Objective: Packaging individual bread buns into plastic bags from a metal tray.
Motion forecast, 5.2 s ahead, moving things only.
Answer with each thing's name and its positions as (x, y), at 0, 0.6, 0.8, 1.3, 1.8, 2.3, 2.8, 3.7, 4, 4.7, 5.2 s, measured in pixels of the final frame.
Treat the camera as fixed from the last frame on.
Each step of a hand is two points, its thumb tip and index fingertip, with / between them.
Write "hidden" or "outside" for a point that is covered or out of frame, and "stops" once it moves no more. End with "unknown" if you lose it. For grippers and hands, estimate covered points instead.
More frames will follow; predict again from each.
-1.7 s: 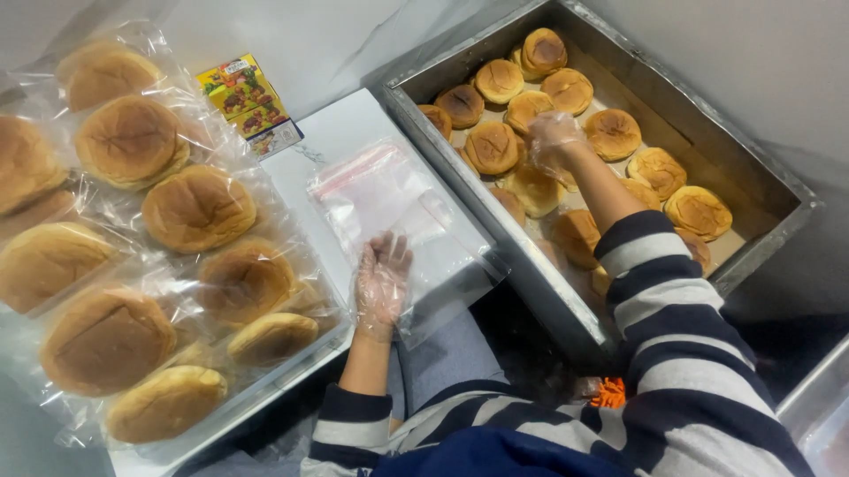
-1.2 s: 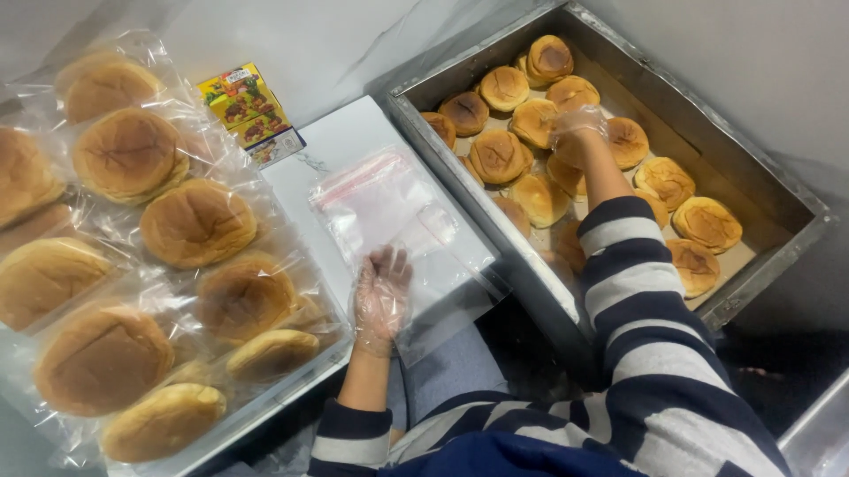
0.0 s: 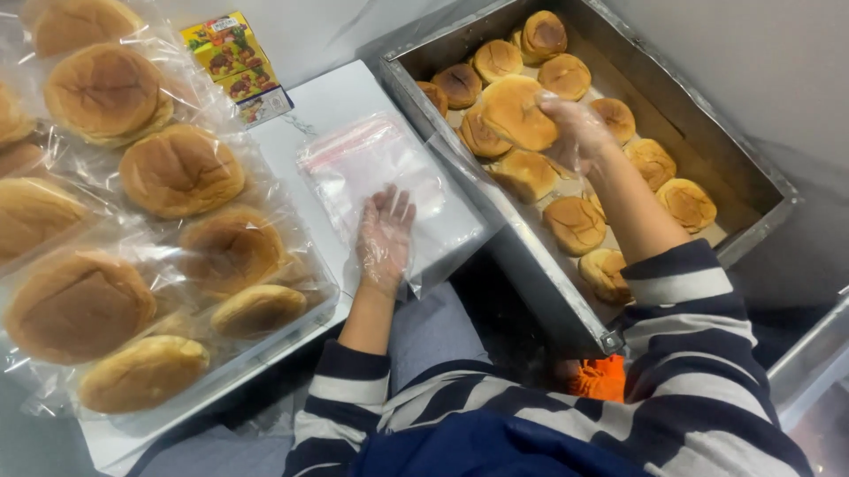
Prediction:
golden bread bun: (517, 113) (482, 163) (479, 157) (452, 187) (419, 172) (447, 204) (424, 196) (425, 207) (427, 210) (438, 216) (461, 218)
clear plastic bag: (422, 223) (434, 208) (438, 193) (449, 192) (427, 175) (440, 193) (424, 187) (422, 200) (426, 206) (436, 214) (461, 217)
left hand: (365, 200)/(381, 196) (368, 172)/(391, 163) (386, 185)/(410, 181) (428, 180)/(443, 171) (392, 172)/(406, 159) (406, 189)/(407, 183) (385, 182)/(382, 180) (377, 187)/(378, 191) (387, 195)/(389, 204) (378, 191)/(380, 198) (433, 217)/(423, 197)
right hand: (543, 105)/(541, 96) (509, 147)/(502, 138) (508, 150)/(502, 142) (492, 164)/(479, 155) (481, 185)/(477, 175) (485, 157)/(497, 148) (482, 166)/(489, 161) (468, 172)/(460, 163) (468, 173)/(466, 170) (471, 165)/(472, 179) (484, 166)/(487, 177)

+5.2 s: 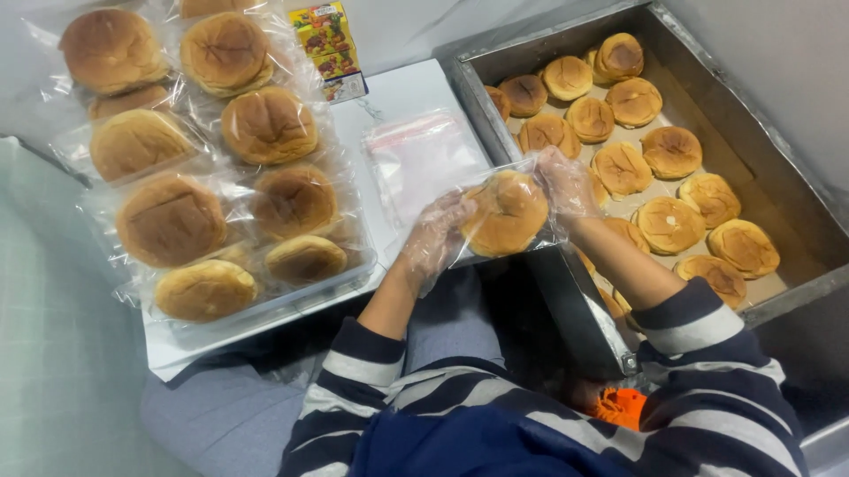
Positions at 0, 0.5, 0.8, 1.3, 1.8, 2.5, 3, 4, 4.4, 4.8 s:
golden bread bun: (504, 212) (449, 222) (203, 142) (105, 121) (133, 130) stops
clear plastic bag: (504, 212) (455, 218) (206, 141) (107, 120) (131, 130) stops
clear plastic bag: (422, 162) (422, 162) (422, 162) (422, 162) (422, 162) (422, 162) (422, 162) (426, 160) (433, 161) (450, 192)
left hand: (478, 199)/(472, 183) (430, 216)/(423, 195) (170, 173)/(157, 157) (71, 119)/(54, 95) (49, 124)/(52, 117) (374, 213)/(362, 178) (442, 207)/(438, 194) (443, 203)/(438, 201) (423, 197)/(425, 195) (462, 231)/(453, 233)
right hand: (535, 166)/(536, 178) (565, 147)/(524, 155) (551, 148)/(518, 164) (520, 170)/(503, 181) (512, 175)/(500, 183) (515, 175)/(497, 171) (493, 177)/(485, 172) (489, 188)/(482, 176) (484, 187)/(480, 173) (566, 115)/(511, 142)

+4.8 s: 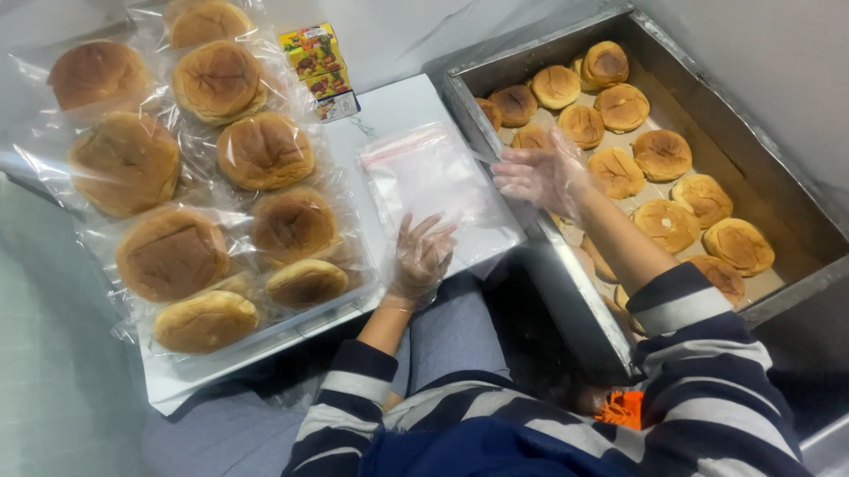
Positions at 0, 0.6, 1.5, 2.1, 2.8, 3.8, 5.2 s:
clear plastic bag: (444, 212) (466, 230) (468, 239) (469, 240) (470, 230) (469, 233) (483, 251)
left hand: (458, 246)/(449, 248) (431, 260)/(416, 203) (427, 218)/(440, 199) (436, 214)/(449, 198) (433, 206)/(450, 195) (432, 200)/(454, 194) (409, 208)/(467, 209)
right hand: (553, 127)/(501, 155) (539, 171)/(543, 165) (522, 194)/(533, 183) (520, 198)/(520, 184) (519, 184)/(515, 186) (533, 186)/(498, 184) (487, 207)/(455, 216)

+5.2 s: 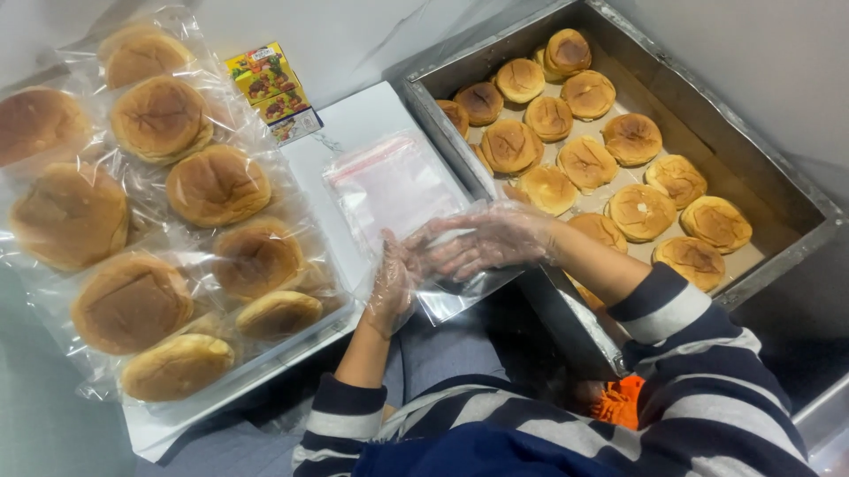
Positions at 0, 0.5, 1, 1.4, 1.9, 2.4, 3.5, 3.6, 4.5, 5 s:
clear plastic bag: (458, 265) (458, 269) (460, 277) (433, 244) (420, 250) (424, 247) (429, 263) (430, 263) (429, 257) (435, 255)
golden bread bun: (520, 80) (520, 80) (520, 80) (520, 80) (520, 80) (515, 65) (554, 135) (559, 147) (594, 143) (598, 152)
left hand: (380, 228)/(440, 219) (382, 232)/(428, 210) (384, 230)/(407, 220) (374, 232)/(391, 223) (372, 234)/(386, 223) (377, 235)/(390, 224) (372, 241)/(391, 236) stops
right hand: (457, 219)/(427, 230) (458, 211)/(420, 227) (458, 217)/(418, 243) (490, 155)/(454, 176) (547, 41)/(552, 61) (512, 75)/(524, 73) (553, 137)/(565, 136) (562, 148)/(568, 137) (596, 137)/(613, 137) (593, 151)/(618, 140)

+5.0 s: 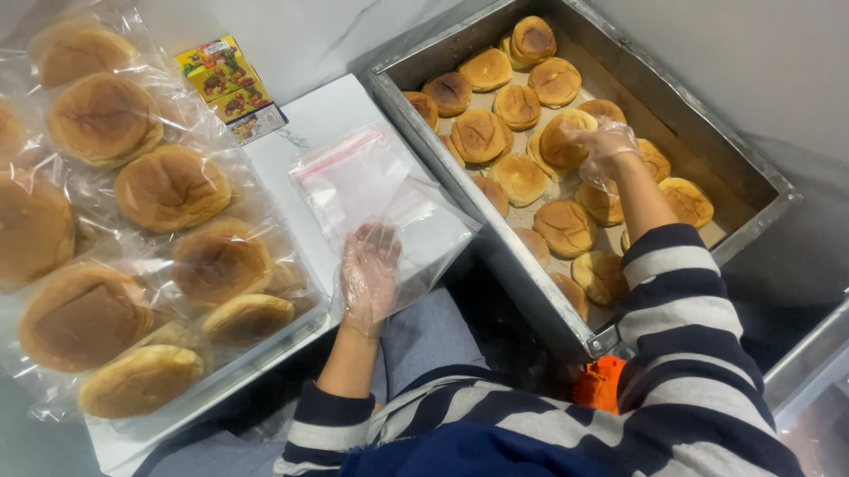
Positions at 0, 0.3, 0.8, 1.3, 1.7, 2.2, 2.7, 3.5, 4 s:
clear plastic bag: (411, 249) (410, 236) (422, 220) (442, 209) (450, 211) (449, 223) (418, 191) (422, 205) (413, 208)
golden bread bun: (568, 139) (562, 136) (495, 151) (475, 167) (467, 191) (446, 217) (410, 187) (424, 216) (412, 219)
left hand: (348, 235)/(368, 227) (346, 226)/(367, 217) (342, 196)/(371, 188) (390, 197)/(406, 187) (404, 188)/(422, 176) (415, 189)/(440, 184) (384, 176)/(389, 167) (383, 187)/(384, 187) (368, 202)/(373, 200)
right hand: (562, 138)/(586, 127) (560, 138)/(575, 120) (511, 139)/(510, 128) (501, 159)/(498, 145) (499, 179)/(487, 156) (487, 175)/(478, 165) (476, 179)/(478, 173) (477, 168)/(484, 168) (471, 186)/(471, 184)

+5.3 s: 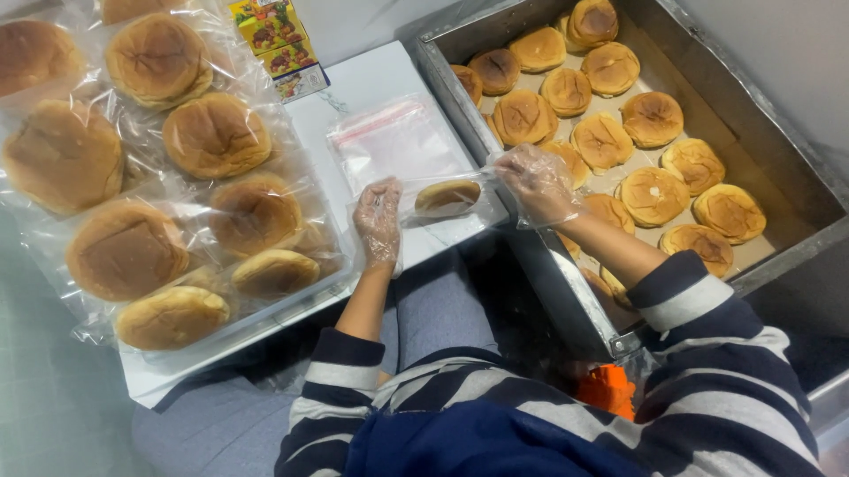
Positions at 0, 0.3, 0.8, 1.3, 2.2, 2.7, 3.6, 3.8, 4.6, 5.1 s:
clear plastic bag: (448, 199) (455, 196) (477, 221) (460, 224) (241, 200) (239, 210) stops
golden bread bun: (447, 199) (455, 196) (475, 221) (457, 227) (240, 201) (237, 211) stops
left hand: (399, 187)/(395, 191) (409, 191)/(402, 192) (416, 209)/(427, 197) (435, 243)/(425, 211) (184, 263)/(169, 241) (260, 266)/(214, 236) (291, 255)/(239, 226) stops
right hand: (500, 175)/(495, 167) (500, 163)/(497, 164) (508, 169)/(507, 179) (497, 189)/(496, 181) (267, 141)/(282, 145) (265, 154)/(275, 158) (473, 158)/(477, 160) (469, 165)/(468, 162) (412, 194)/(406, 160) (410, 198)/(406, 168)

